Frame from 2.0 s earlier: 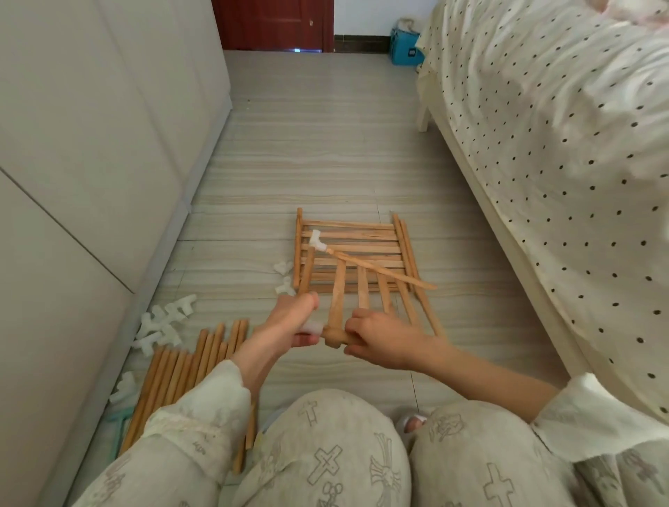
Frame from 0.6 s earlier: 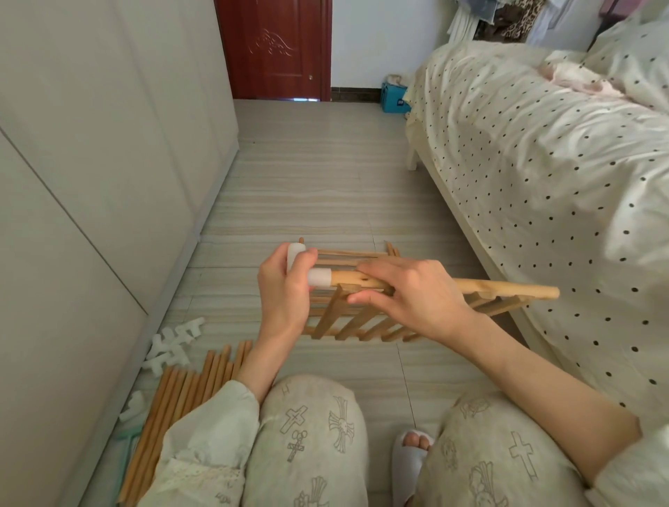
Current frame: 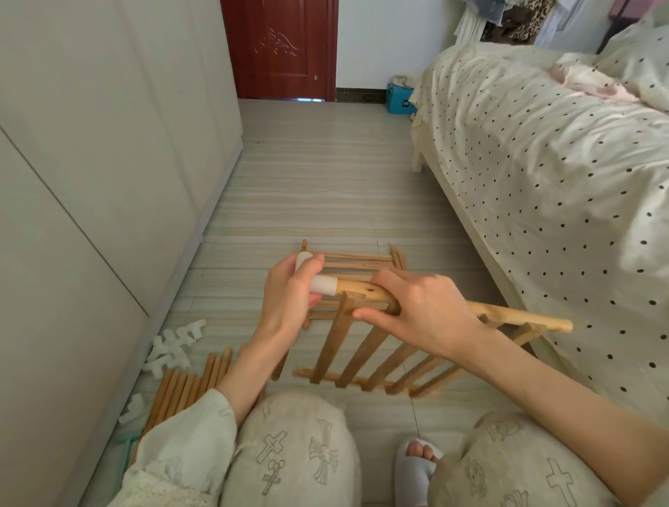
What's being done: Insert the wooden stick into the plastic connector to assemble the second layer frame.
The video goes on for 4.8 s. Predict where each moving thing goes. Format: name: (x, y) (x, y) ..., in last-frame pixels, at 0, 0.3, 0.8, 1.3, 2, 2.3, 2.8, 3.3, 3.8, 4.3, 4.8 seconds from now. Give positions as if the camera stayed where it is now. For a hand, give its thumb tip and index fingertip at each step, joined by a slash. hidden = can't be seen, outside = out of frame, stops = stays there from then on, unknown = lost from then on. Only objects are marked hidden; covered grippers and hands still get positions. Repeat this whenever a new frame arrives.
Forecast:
slatted wooden shelf panel: (397, 350) (375, 327) (397, 359) (382, 325) (389, 344) (397, 329) (395, 330) (385, 342) stops
round wooden stick: (286, 350) (288, 342) (290, 328) (285, 328) (277, 327) (274, 327) (294, 339) (297, 333) (297, 335) (347, 350) (384, 366)
white three-way plastic connector: (315, 277) (332, 280) (335, 274) (322, 270) (337, 269) (297, 248) (290, 262) (263, 276) (274, 274) (299, 287) (278, 329)
left hand: (322, 254)/(320, 272) (345, 260)/(332, 281) (335, 239)/(331, 265) (318, 234)/(308, 264) (332, 238)/(319, 265) (279, 224)/(284, 245) (280, 257)/(289, 261) (245, 286)/(246, 297) (244, 299)/(236, 312) (295, 312)/(300, 322) (261, 349)/(264, 356)
right hand: (351, 307)/(370, 286) (364, 317)/(378, 317) (369, 300)/(392, 302) (361, 295)/(384, 298) (375, 305)/(395, 308) (393, 292)/(411, 297) (385, 294)/(396, 303) (343, 379)/(348, 362) (351, 386)/(354, 360) (333, 366)/(355, 367) (359, 373)/(372, 368)

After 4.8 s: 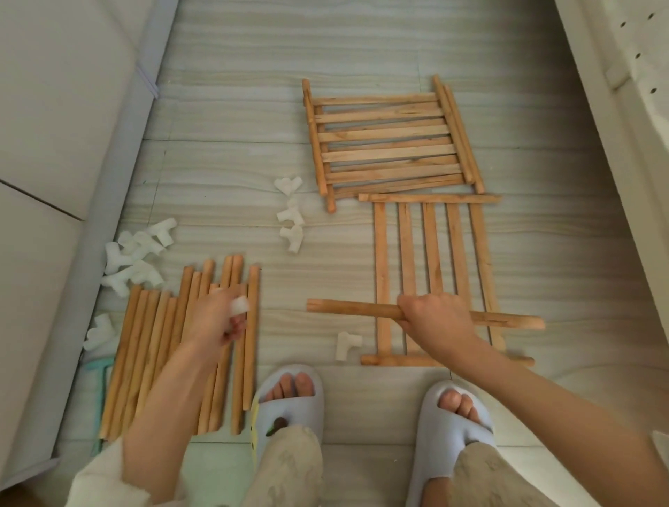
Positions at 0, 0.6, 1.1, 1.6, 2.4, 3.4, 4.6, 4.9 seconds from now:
slatted wooden shelf panel: (434, 274) (434, 274) (434, 274) (434, 274) (434, 274) (434, 274) (435, 273) (451, 267)
round wooden stick: (423, 314) (435, 342) (445, 361) (454, 355) (448, 342) (442, 360) (324, 264) (319, 232)
white three-way plastic connector: (238, 306) (253, 222) stops
white three-way plastic connector: (346, 344) (346, 344) (342, 337) (338, 333) (325, 336) (329, 348) (324, 359) (314, 312)
left hand: (242, 282)/(248, 290) (346, 346)/(339, 309) (353, 341)/(349, 333) (350, 337)/(356, 323) (321, 302)/(341, 312) (331, 297)/(349, 321) (330, 321)/(341, 331) (318, 272)/(335, 282)
right hand: (385, 318)/(405, 314) (408, 339)/(421, 348) (416, 354)/(413, 355) (423, 348)/(420, 343) (414, 343)/(419, 340) (414, 351)/(430, 365) (427, 385)/(417, 364) (410, 335)/(408, 327)

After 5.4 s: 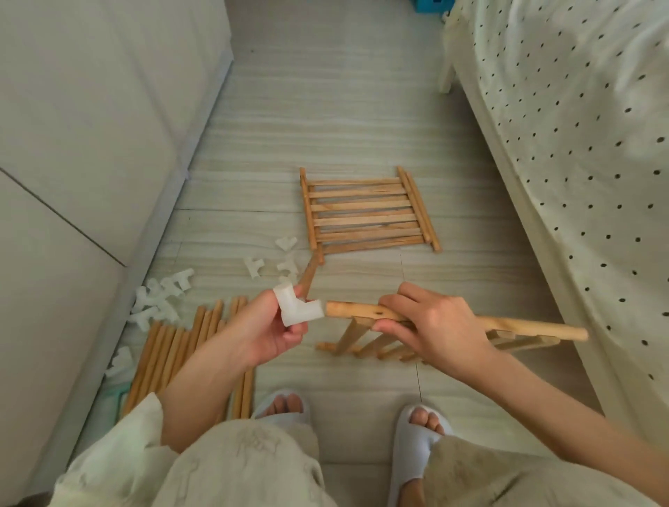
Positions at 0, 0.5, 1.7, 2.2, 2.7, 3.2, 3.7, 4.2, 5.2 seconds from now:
slatted wooden shelf panel: (423, 340) (438, 348) (401, 300) (366, 307) (362, 326) (353, 336) (342, 323) (387, 295) (526, 336)
round wooden stick: (308, 276) (309, 305) (266, 284) (279, 224) (331, 271) (326, 291) (343, 289) (324, 243) (371, 276)
white three-way plastic connector: (295, 307) (295, 319) (305, 221) (409, 184) (458, 297) (440, 316) (470, 332) (464, 218) (400, 214)
left hand: (301, 295)/(306, 298) (296, 315)/(314, 302) (302, 158)/(308, 205) (386, 205)/(378, 218) (441, 298)/(427, 291) (453, 313)/(429, 307) (481, 332)/(466, 319) (451, 226)/(428, 239) (408, 160)/(399, 216)
right hand: (374, 315)/(379, 308) (359, 332)/(367, 326) (363, 260)/(392, 248) (423, 239)/(431, 259) (473, 265)/(450, 281) (454, 256)/(442, 287) (491, 273)/(481, 314) (484, 229)/(445, 251) (442, 257)/(451, 236)

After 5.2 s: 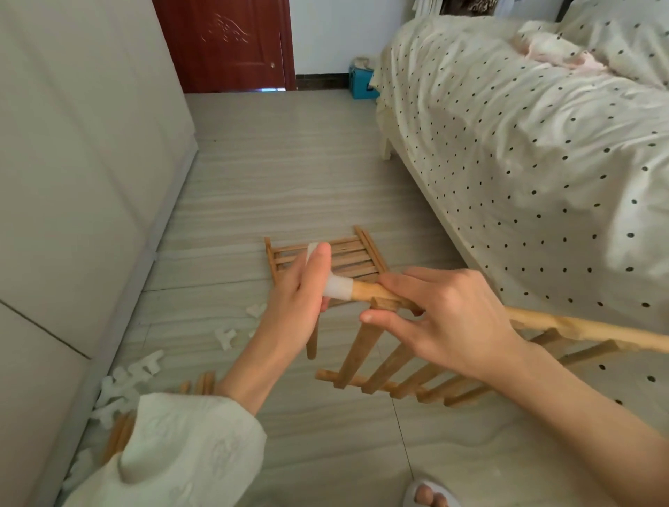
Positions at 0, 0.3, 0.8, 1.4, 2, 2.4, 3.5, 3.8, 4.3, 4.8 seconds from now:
slatted wooden shelf panel: (439, 366) (423, 359) (413, 423) (404, 338) (392, 355) (400, 388) (382, 411) (371, 402) (375, 355) (366, 391)
round wooden stick: (313, 335) (309, 328) (277, 401) (297, 327) (275, 358) (278, 383) (254, 418) (246, 409) (255, 382) (266, 344)
white three-way plastic connector: (329, 280) (329, 281) (318, 294) (300, 285) (295, 299) (307, 319) (309, 319) (299, 315) (312, 309) (343, 263)
left hand: (327, 240)/(331, 281) (331, 249)/(334, 285) (319, 264)/(323, 291) (316, 232)/(318, 308) (323, 249)/(311, 298) (339, 276)/(318, 317) (315, 292)/(315, 329) (306, 288)/(309, 322) (320, 269)/(325, 304) (335, 279)/(336, 293)
right hand: (362, 311)/(374, 291) (362, 310)/(372, 294) (335, 320)/(359, 310) (350, 301)/(366, 274) (340, 318)/(350, 289) (338, 335)/(351, 313) (328, 343)/(356, 339) (314, 339)/(348, 333) (328, 330)/(354, 318) (364, 290)/(378, 301)

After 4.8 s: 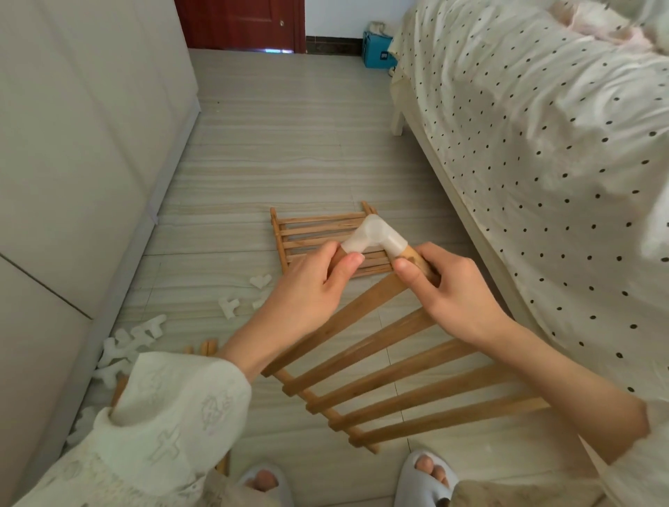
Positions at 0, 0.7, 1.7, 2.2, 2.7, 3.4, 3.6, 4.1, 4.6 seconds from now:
slatted wooden shelf panel: (392, 366) (393, 338) (386, 333) (389, 365) (401, 372) (383, 408) (396, 377) (462, 300) (418, 315)
round wooden stick: (287, 314) (288, 312) (278, 335) (304, 326) (312, 311) (333, 244) (334, 238) (286, 292) (273, 319)
white three-way plastic connector: (373, 234) (376, 242) (355, 251) (356, 239) (366, 236) (376, 240) (369, 232) (333, 281) (339, 265)
left hand: (363, 251)/(361, 266) (385, 266)/(347, 288) (352, 222)/(367, 253) (349, 222)/(387, 213) (362, 222)/(386, 203) (381, 238)/(391, 232) (378, 227)/(373, 224) (344, 247)/(334, 274) (353, 249)/(360, 243)
right hand: (396, 263)/(407, 277) (402, 267)/(408, 264) (371, 273)/(380, 262) (380, 254)/(402, 277) (387, 256)/(418, 279) (376, 292)/(395, 293) (368, 285)/(394, 283) (376, 304)/(376, 298) (357, 303)/(359, 282)

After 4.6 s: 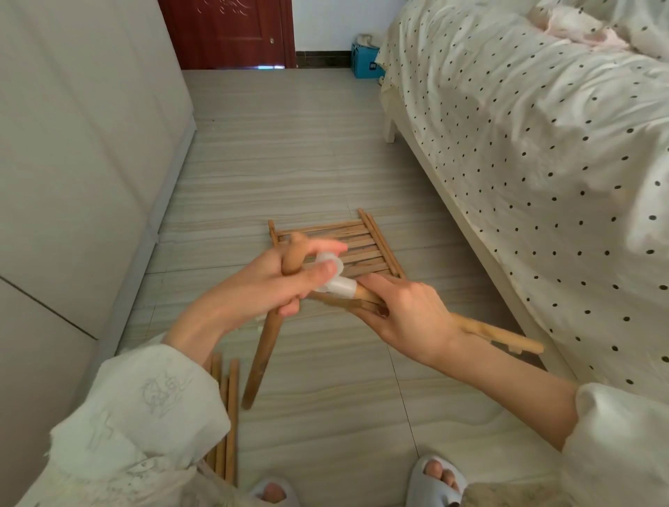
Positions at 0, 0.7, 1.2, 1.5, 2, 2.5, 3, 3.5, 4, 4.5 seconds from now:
slatted wooden shelf panel: (413, 319) (449, 300) (435, 253) (454, 244) (433, 253) (433, 263) (411, 353) (337, 355) (319, 350) (308, 359)
round wooden stick: (270, 329) (278, 348) (270, 345) (316, 291) (285, 336) (329, 296) (313, 270) (324, 288) (272, 336) (263, 311)
white three-way plastic connector: (331, 274) (345, 273) (341, 275) (354, 276) (356, 271) (365, 284) (360, 261) (373, 266) (405, 309) (404, 322)
left hand: (344, 258)/(352, 251) (342, 240)/(345, 274) (345, 272)/(352, 275) (362, 288)/(362, 278) (359, 282)/(367, 269) (369, 298)/(373, 279) (359, 253)/(344, 291) (372, 278)/(373, 273) (381, 287)/(362, 278) (341, 319)/(367, 307)
right hand: (353, 310)/(354, 289) (376, 299)/(380, 291) (385, 283)/(381, 285) (395, 286)/(390, 286) (386, 289)/(384, 276) (390, 302)/(388, 303) (366, 313)/(386, 309) (371, 295)/(376, 296) (392, 325)/(395, 318) (389, 341)/(397, 345)

